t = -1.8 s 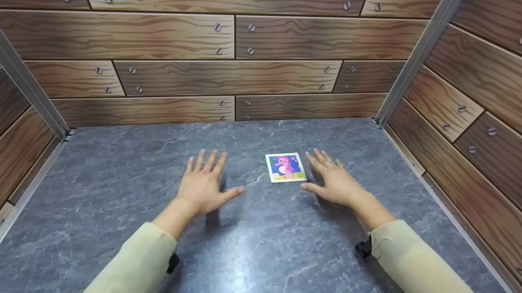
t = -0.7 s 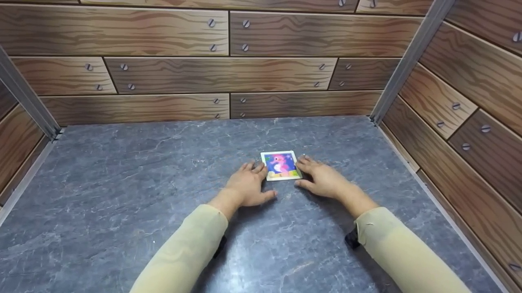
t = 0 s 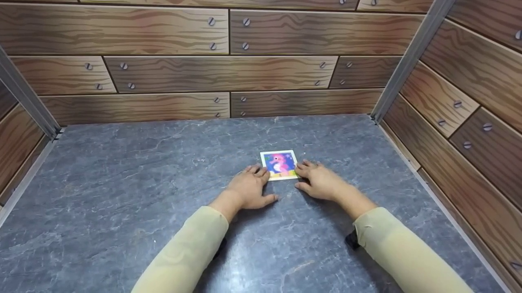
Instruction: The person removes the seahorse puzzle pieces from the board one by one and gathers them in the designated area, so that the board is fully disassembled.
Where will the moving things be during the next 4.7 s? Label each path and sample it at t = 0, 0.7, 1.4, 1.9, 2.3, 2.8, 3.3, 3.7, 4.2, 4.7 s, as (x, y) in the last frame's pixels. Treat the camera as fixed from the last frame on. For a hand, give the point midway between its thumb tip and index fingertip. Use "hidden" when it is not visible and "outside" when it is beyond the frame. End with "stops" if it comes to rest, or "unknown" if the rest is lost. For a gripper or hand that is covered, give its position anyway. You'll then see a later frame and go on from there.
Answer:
seahorse puzzle board: (281, 165) (271, 173) (260, 182) (252, 187) (247, 193) (240, 201) (237, 205) stops
blue and green corner puzzle piece: (268, 158) (259, 165) (247, 173) (240, 179) (234, 184) (227, 192) (223, 196) stops
left hand: (281, 187) (271, 194) (258, 204) (250, 211) (244, 217) (236, 225) (233, 231) (232, 226) (232, 224) (231, 221)
right hand: (302, 180) (293, 188) unknown

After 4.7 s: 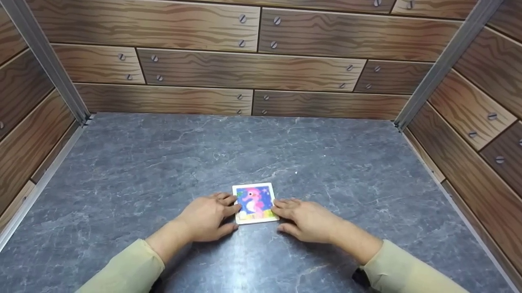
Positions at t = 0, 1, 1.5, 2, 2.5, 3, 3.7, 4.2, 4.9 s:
right hand: (281, 218) (253, 193) (249, 195) stops

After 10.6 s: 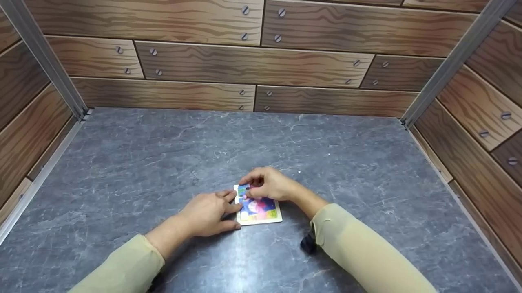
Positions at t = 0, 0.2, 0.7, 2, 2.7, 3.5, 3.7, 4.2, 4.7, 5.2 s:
blue and green corner puzzle piece: (243, 190) (243, 188) (244, 182) (284, 167) (290, 166) stops
right hand: (252, 192) (252, 191) (255, 185) (295, 170) stops

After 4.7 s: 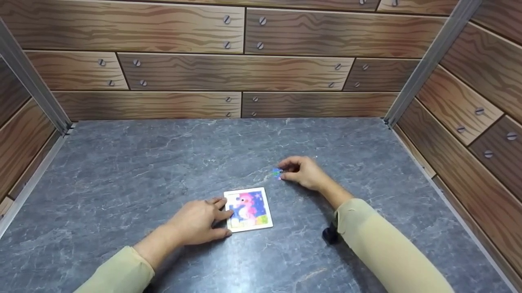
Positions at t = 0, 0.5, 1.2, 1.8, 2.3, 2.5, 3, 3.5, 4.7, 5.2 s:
right hand: (287, 175) (287, 174) (286, 171) (265, 184) (253, 194) (251, 196) (250, 198) stops

